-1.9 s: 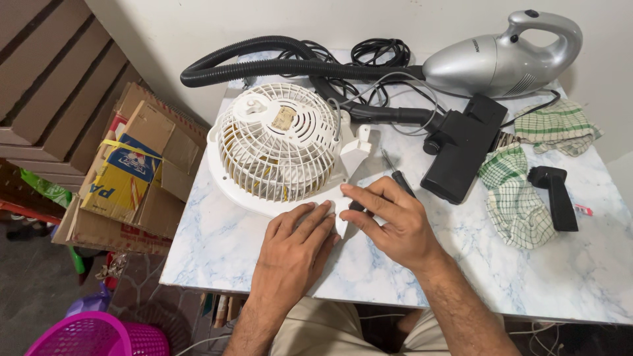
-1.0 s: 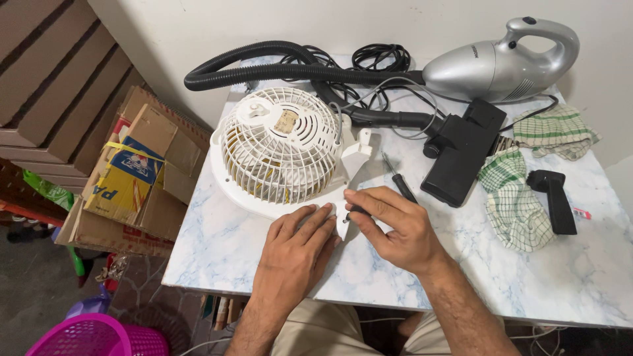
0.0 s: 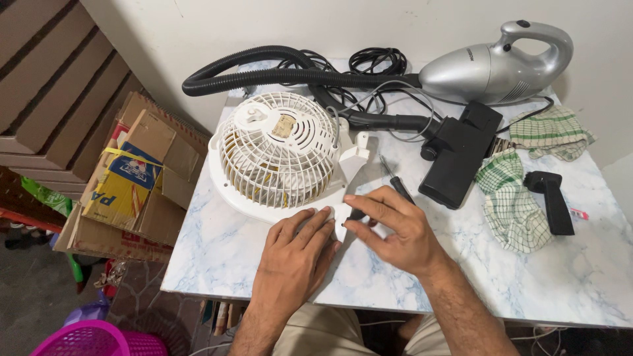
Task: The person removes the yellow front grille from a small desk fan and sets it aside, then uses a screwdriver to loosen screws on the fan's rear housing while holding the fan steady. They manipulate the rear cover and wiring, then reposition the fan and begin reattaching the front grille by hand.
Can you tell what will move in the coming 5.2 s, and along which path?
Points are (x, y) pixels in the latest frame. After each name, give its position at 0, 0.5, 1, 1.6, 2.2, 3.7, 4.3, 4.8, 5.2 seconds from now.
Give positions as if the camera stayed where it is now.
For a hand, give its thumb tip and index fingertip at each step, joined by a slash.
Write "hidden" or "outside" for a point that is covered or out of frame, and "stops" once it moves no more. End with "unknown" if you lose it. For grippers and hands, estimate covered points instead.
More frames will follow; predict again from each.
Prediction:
small white desk fan: (280, 158) (278, 156) (279, 156) (276, 155) (280, 143) (278, 144) (281, 143) (280, 143) (288, 146)
short black screwdriver: (353, 215) (355, 211) (379, 203) (419, 189) (423, 188) (426, 179) (426, 179) (433, 199) (420, 176)
small metal screw: hidden hidden hidden (377, 213) (377, 213) (346, 200) hidden hidden hidden
left hand: (335, 247)/(330, 222) (332, 248)/(328, 223) (336, 249)/(329, 223) (334, 244)/(328, 215) (254, 246)/(267, 209) (288, 208)/(284, 176) (334, 216)/(326, 203) (338, 217)/(331, 201) (346, 223)/(340, 206)
right hand: (350, 226)/(346, 197) (343, 222)/(342, 196) (371, 210)/(382, 189) (416, 191)/(417, 186) (410, 196)/(417, 188) (355, 206)/(351, 198) (390, 193)/(383, 183) (434, 212)/(442, 201) (431, 203)/(434, 185)

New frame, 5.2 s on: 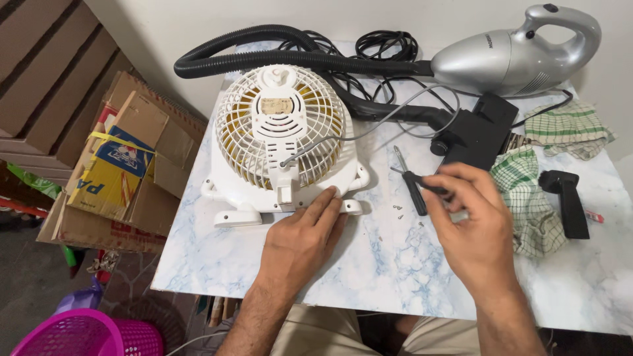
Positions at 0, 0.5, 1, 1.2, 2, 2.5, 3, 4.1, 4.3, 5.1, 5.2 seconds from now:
small white desk fan: (282, 138) (281, 139) (282, 136) (283, 137) (274, 135) (275, 137) (273, 137) stops
short black screwdriver: (419, 180) (368, 176) (353, 184) (352, 191) (413, 219) (426, 236) (435, 234) (415, 246) (421, 255) (428, 261) (418, 252)
left hand: (341, 218)/(334, 200) (343, 217)/(339, 194) (339, 218)/(344, 198) (338, 219)/(343, 196) (327, 214)/(329, 189) (304, 196)/(276, 157) (287, 205)/(255, 153) (283, 193)/(265, 148) stops
right hand: (426, 199)/(430, 181) (386, 181)/(365, 153) (360, 199)/(350, 170) (355, 206)/(348, 183) (345, 207)/(343, 181) (365, 207)/(346, 177) (340, 203)/(340, 174) (334, 201)/(336, 167) (348, 195)/(347, 165) (350, 201)/(348, 179) (349, 199)/(347, 178)

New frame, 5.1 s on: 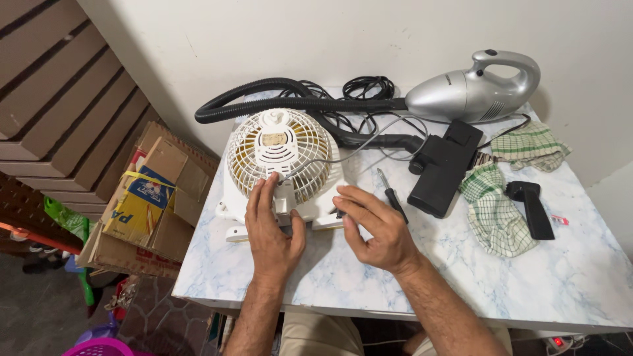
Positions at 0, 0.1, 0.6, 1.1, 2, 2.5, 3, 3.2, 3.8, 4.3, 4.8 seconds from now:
short black screwdriver: (338, 210) (338, 209) (340, 208) (338, 209) (337, 210) (335, 209) (341, 210) (385, 198) (399, 195) (398, 189) (405, 205)
left hand: (290, 214)/(271, 179) (291, 213)/(271, 179) (289, 215)/(270, 179) (290, 215)/(269, 180) (289, 215)/(270, 180) (289, 215)/(270, 181) (291, 217)/(277, 183) (291, 219)/(281, 188) (264, 220)/(240, 192) (320, 238)/(323, 222) (329, 240)/(325, 227)
right hand: (341, 218)/(337, 200) (340, 216)/(337, 199) (336, 217)/(334, 193) (335, 217)/(332, 195) (327, 221)/(327, 202) (326, 219)/(324, 199) (335, 221)/(343, 202) (371, 193)/(380, 180) (402, 201)/(400, 192) (399, 207)/(397, 200) (392, 243)/(390, 234)

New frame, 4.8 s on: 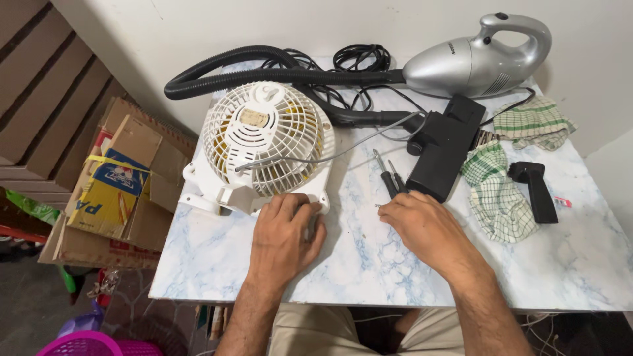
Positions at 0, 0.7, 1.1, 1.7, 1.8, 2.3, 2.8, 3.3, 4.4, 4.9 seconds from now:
short black screwdriver: (398, 179) (398, 179) (398, 179) (398, 179) (398, 179) (398, 179) (403, 187) (400, 175) (341, 168) (344, 170)
small metal screw: (379, 206) (331, 198) (326, 198) (326, 197) (328, 197) hidden hidden hidden hidden hidden
left hand: (319, 222)/(316, 209) (324, 225)/(323, 214) (324, 223)/(323, 212) (324, 220)/(319, 199) (324, 219)/(316, 190) (326, 219)/(325, 196) (322, 216)/(319, 190) stops
right hand: (385, 223)/(383, 214) (335, 198)/(332, 202) (331, 200)/(328, 202) (329, 197)/(331, 198) (331, 197)/(332, 198) (412, 179)/(422, 183) (401, 193)/(414, 194) (391, 183)/(400, 169) (331, 174)/(329, 151) (331, 182)/(335, 160)

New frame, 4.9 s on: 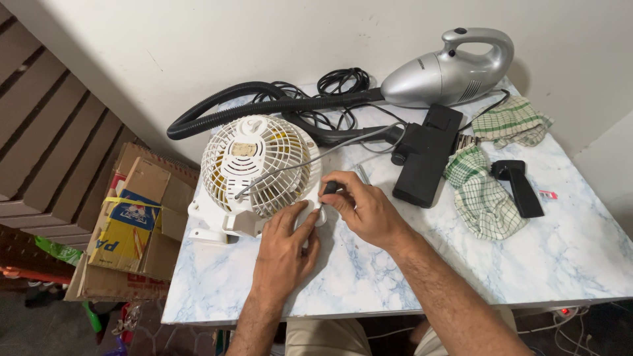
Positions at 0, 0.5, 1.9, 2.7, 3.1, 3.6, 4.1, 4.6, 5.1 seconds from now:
short black screwdriver: (329, 190) (326, 194) (319, 191) (318, 192) (316, 190) (318, 190) (324, 191) (312, 197) (353, 184)
right hand: (325, 201)/(327, 180) (320, 206)/(328, 184) (318, 201)/(309, 175) (311, 205)/(305, 181) (313, 204)/(304, 179) (315, 202)/(306, 178) (318, 202)/(312, 179) (314, 207)/(300, 187) (337, 193)/(352, 174)

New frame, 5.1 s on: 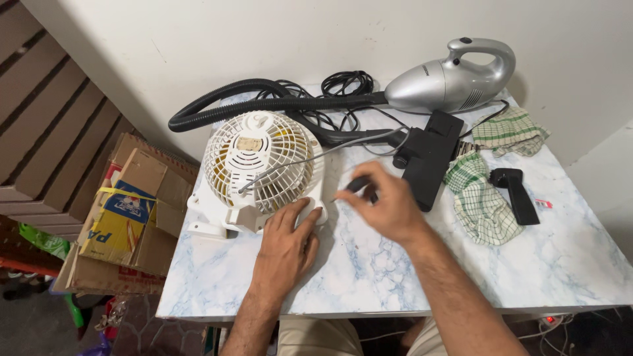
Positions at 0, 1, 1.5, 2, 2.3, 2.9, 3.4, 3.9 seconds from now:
long black screwdriver: (367, 181) (374, 195) (372, 169) (331, 178) (329, 181) (318, 187) (319, 184) (326, 184)
right hand: (338, 194)/(352, 176) (375, 213)/(393, 212) (369, 173)/(373, 159) (332, 179)/(330, 154) (330, 182)/(327, 156) (315, 196)/(303, 168) (309, 198)/(302, 168) (317, 198)/(312, 169)

